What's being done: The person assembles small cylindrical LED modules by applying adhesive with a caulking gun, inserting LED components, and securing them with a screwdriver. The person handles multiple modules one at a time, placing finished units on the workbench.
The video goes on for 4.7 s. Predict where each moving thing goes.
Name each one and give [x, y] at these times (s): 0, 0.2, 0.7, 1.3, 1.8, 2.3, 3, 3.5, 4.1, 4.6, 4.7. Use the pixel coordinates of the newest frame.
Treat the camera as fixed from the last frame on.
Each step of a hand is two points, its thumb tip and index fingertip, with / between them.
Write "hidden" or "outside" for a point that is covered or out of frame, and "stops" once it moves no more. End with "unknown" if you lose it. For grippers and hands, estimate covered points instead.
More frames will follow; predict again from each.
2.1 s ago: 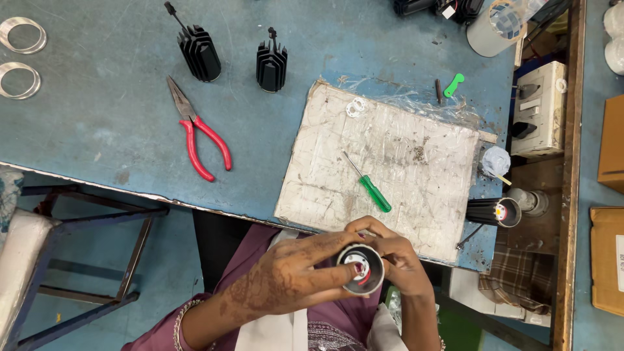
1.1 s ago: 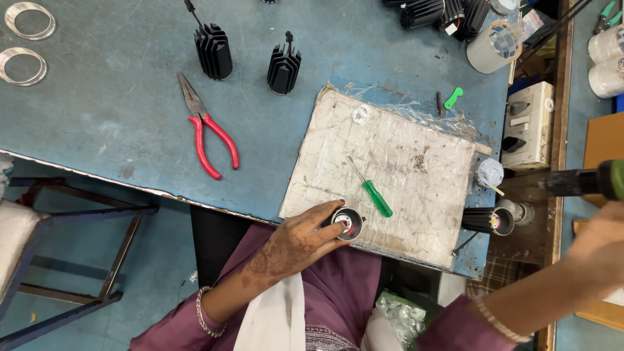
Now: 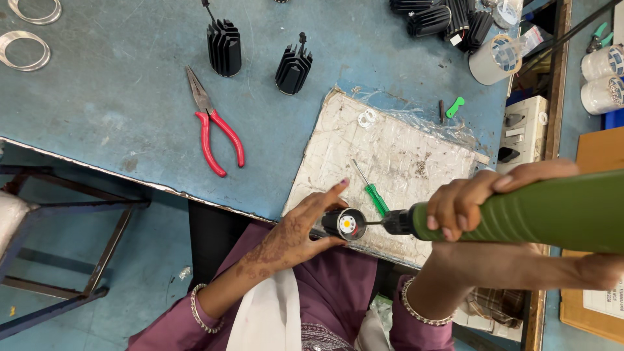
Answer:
olive green electric screwdriver: [522, 212] [517, 211] [499, 203] [502, 203] [503, 212] [499, 214] [514, 224] [583, 229] [619, 204] stops
left hand: [345, 248]/[347, 182] [349, 244]/[359, 200] [347, 244]/[358, 202] [347, 243]/[357, 202] [346, 243]/[356, 202] [347, 243]/[357, 202] [347, 245]/[357, 203] [340, 247]/[349, 225] [326, 232]/[345, 223] [323, 238]/[336, 225] [317, 240]/[333, 227]
right hand: outside/[511, 196] [618, 286]/[487, 200] [579, 267]/[454, 200] [599, 270]/[474, 191] [578, 295]/[466, 209] [587, 292]/[468, 207] [623, 274]/[496, 198] outside/[611, 194] [379, 244]/[415, 193] [328, 240]/[340, 211] [328, 241]/[339, 212]

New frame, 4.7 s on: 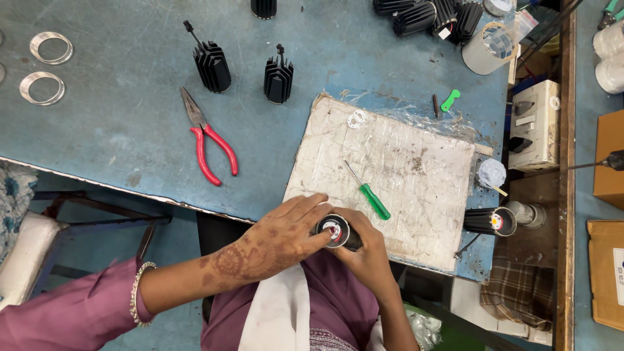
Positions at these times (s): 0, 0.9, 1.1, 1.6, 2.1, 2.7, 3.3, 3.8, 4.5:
black finned cylindrical LED module: [337, 232] [351, 276] [351, 274] [342, 242] [345, 217] stops
small green-handled screwdriver: [368, 192] [368, 192] [368, 192] [368, 192] [401, 195] [399, 204] [397, 203] [391, 208] [396, 201]
left hand: [312, 242]/[326, 228] [322, 286]/[333, 278] [321, 289]/[337, 280] [330, 261]/[337, 242] [346, 239]/[346, 220] stops
right hand: [325, 243]/[334, 213] [372, 249]/[369, 259] [373, 253]/[368, 261] [364, 220]/[358, 222] [408, 204]/[415, 193] [402, 203]/[417, 192] [398, 202]/[413, 191] [393, 208]/[408, 196] [399, 199]/[412, 189]

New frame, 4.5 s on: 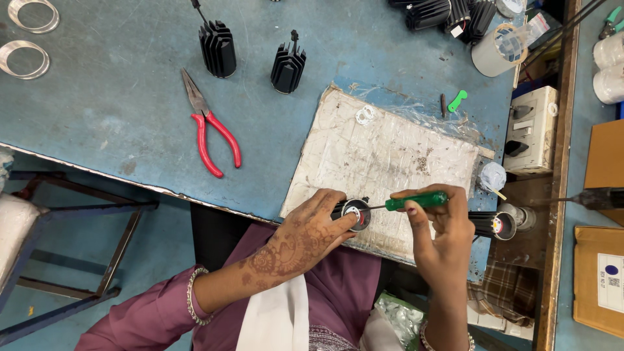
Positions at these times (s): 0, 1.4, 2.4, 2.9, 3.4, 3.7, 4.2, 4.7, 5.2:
black finned cylindrical LED module: [352, 214] [340, 231] [347, 257] [336, 287] [334, 293] [330, 294] [338, 290] [337, 239] [337, 220]
small green-handled screwdriver: [405, 203] [422, 188] [422, 188] [422, 188] [422, 188] [422, 188] [422, 188] [422, 188] [415, 185]
left hand: [350, 238]/[350, 215] [331, 248]/[340, 234] [340, 283]/[346, 260] [317, 291]/[326, 290] [317, 302]/[323, 299] [316, 303]/[318, 298] [326, 297]/[325, 294] [334, 263]/[336, 241] [336, 243]/[342, 220]
right hand: [409, 201]/[422, 192] [400, 216]/[404, 205] [380, 250]/[374, 246] [378, 280]/[379, 285] [376, 280]/[375, 284] [373, 284]/[372, 287] [365, 276]/[379, 284] [386, 222]/[386, 214] [415, 204]/[426, 195]

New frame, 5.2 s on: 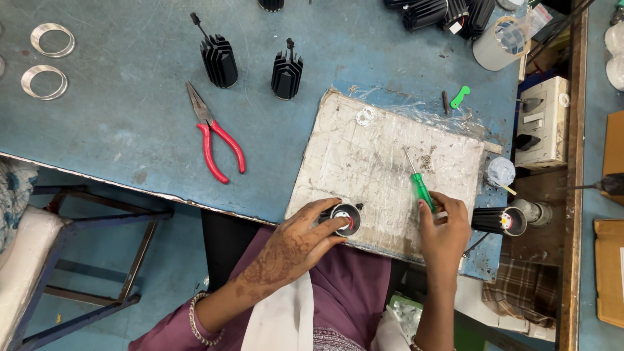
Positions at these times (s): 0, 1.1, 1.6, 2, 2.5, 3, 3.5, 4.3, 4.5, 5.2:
black finned cylindrical LED module: [340, 220] [343, 211] [350, 210] [352, 211] [353, 212] stops
olive green electric screwdriver: [613, 184] [613, 184] outside [536, 196] [520, 194] [506, 192] [526, 183] [533, 201] [545, 195] outside
small green-handled screwdriver: [419, 183] [384, 196] stops
left hand: [341, 244]/[345, 221] [352, 233]/[348, 194] [363, 234]/[360, 194] [366, 235]/[364, 192] [367, 235]/[365, 193] [366, 235]/[366, 194] [367, 235]/[366, 194] [367, 235]/[365, 194] [367, 235]/[365, 193] [354, 217]/[358, 211]
right hand: [421, 203]/[432, 193] outside outside [579, 255]/[473, 175] [567, 262]/[467, 174] [534, 251]/[469, 168] [596, 243]/[498, 166] [572, 250]/[493, 177] [590, 250]/[502, 175] outside

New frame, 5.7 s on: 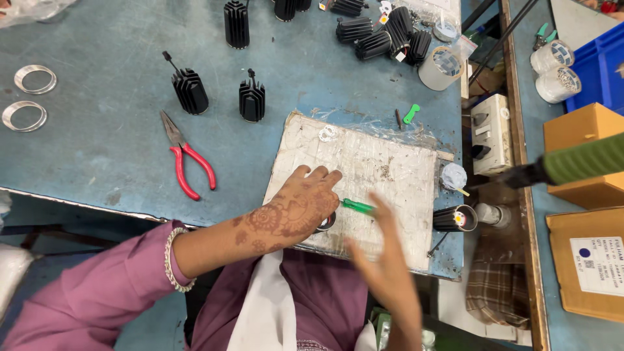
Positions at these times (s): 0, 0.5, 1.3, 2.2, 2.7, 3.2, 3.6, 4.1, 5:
black finned cylindrical LED module: [325, 220] [328, 227] [326, 224] [324, 223] [315, 238] [316, 244] [317, 248] [318, 251] [316, 257]
left hand: [322, 215]/[325, 209] [322, 219]/[327, 211] [329, 216]/[328, 209] [314, 250]/[321, 214] [305, 255]/[310, 235] [306, 262]/[311, 241] [310, 265]/[316, 243] [307, 269]/[313, 249] [306, 272]/[312, 255]
right hand: [350, 241]/[379, 194] [311, 237]/[327, 204] [310, 236]/[329, 204] [310, 238]/[327, 209] [329, 230]/[321, 216] [338, 228]/[334, 219] [345, 229]/[343, 221] [339, 234]/[337, 226] [344, 236]/[345, 231]

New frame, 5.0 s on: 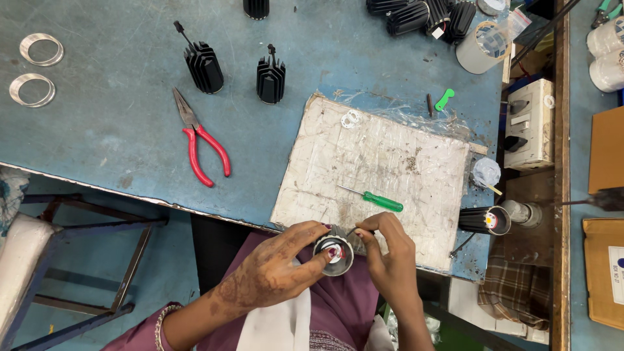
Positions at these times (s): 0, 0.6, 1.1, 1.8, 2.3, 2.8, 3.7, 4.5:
black finned cylindrical LED module: [332, 253] [320, 253] [327, 264] [338, 248] [336, 246] [329, 232] [332, 234] [332, 237]
left hand: [322, 269]/[330, 253] [305, 268]/[295, 255] [317, 286]/[312, 265] [325, 260]/[328, 255] [326, 263]/[330, 249] [330, 255]/[327, 239] [332, 257]/[333, 236] [314, 251]/[326, 239]
right hand: [362, 232]/[364, 227] [349, 256]/[350, 248] [363, 251]/[364, 254] [366, 271]/[343, 241] [362, 267]/[341, 238] [352, 259]/[332, 222] [372, 248]/[348, 230] [369, 253]/[348, 232]

